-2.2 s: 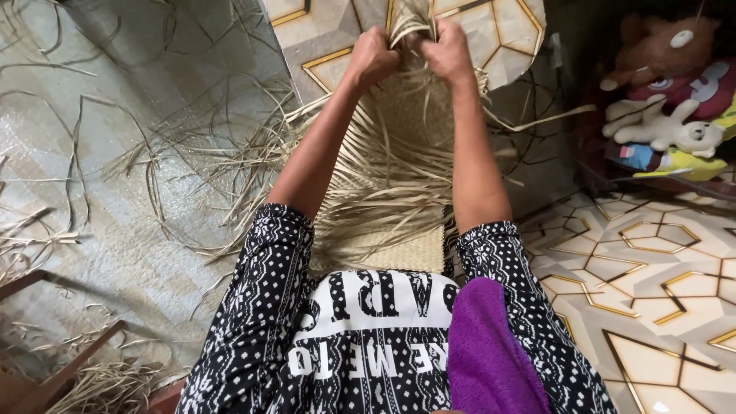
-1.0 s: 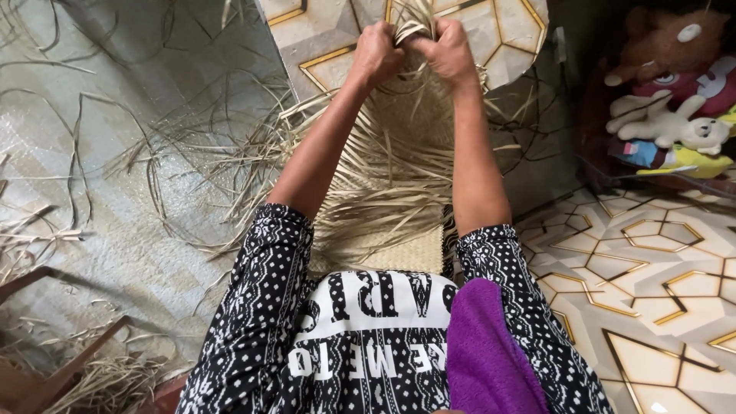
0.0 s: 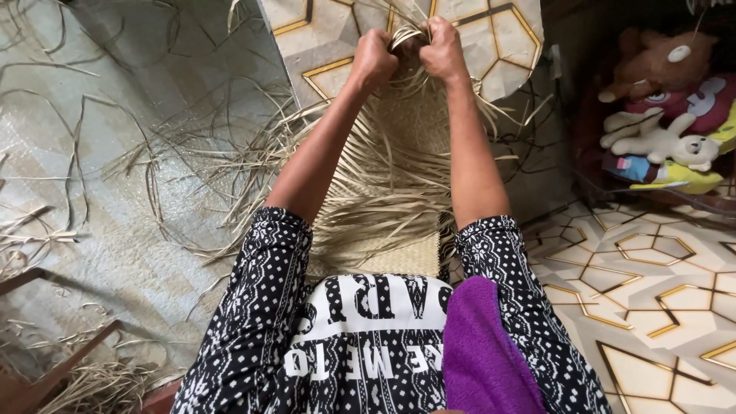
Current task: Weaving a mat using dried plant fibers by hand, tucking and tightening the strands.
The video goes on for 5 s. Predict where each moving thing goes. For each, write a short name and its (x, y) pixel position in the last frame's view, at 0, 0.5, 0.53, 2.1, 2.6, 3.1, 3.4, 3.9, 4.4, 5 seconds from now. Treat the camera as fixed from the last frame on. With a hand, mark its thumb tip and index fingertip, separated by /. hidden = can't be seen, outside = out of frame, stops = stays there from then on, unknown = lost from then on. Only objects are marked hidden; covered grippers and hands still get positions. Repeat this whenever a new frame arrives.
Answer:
partly woven straw mat with loose fiber ends: (386, 171) (388, 172) (388, 172) (392, 177) (389, 175) (382, 174) (382, 166) (394, 187) stops
left hand: (389, 61)/(399, 54) (399, 60)/(402, 58) (399, 60)/(403, 57) (395, 40)/(398, 36) unknown
right hand: (425, 47)/(416, 33) (420, 59)/(416, 45) (424, 57)/(419, 46) (403, 112)/(408, 94) (449, 195)/(450, 191) (500, 208)/(501, 176) (449, 226)/(415, 198) (428, 257)/(413, 236) (439, 109)/(436, 99) (426, 114)/(421, 99)

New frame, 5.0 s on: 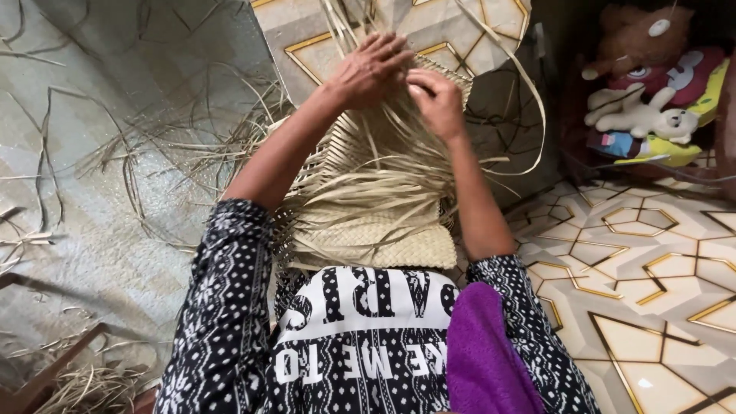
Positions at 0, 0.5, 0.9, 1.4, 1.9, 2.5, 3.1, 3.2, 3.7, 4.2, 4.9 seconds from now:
left hand: (404, 87)/(412, 48) (396, 91)/(402, 81) (398, 44)/(396, 41) (392, 39)/(382, 52) (391, 47)/(386, 49) (384, 54)/(382, 54) (385, 48)/(376, 48) (385, 46)/(377, 46) (388, 49)/(385, 51) (381, 68)/(384, 64) (384, 69)/(390, 57)
right hand: (414, 93)/(409, 77) (418, 55)/(413, 52) (402, 65)/(400, 57) (398, 62)/(400, 61) (406, 58)/(406, 50) (402, 62)/(408, 56) (400, 56)/(408, 56) (400, 55)/(407, 57) (401, 55)/(408, 58) (397, 50)/(411, 53) (399, 42)/(393, 42)

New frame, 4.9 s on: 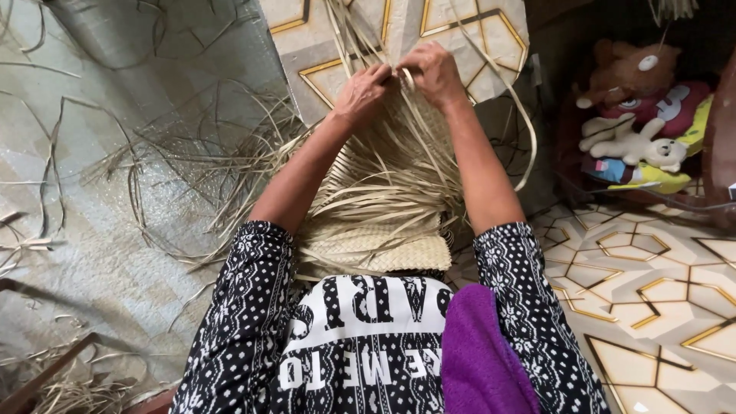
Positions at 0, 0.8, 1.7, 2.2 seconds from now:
left hand: (389, 92)/(394, 80) (386, 87)/(389, 74) (390, 95)/(391, 69) (380, 98)/(376, 80)
right hand: (404, 67)/(398, 67) (452, 41)/(455, 41) (434, 65)/(429, 71) (399, 65)/(413, 68)

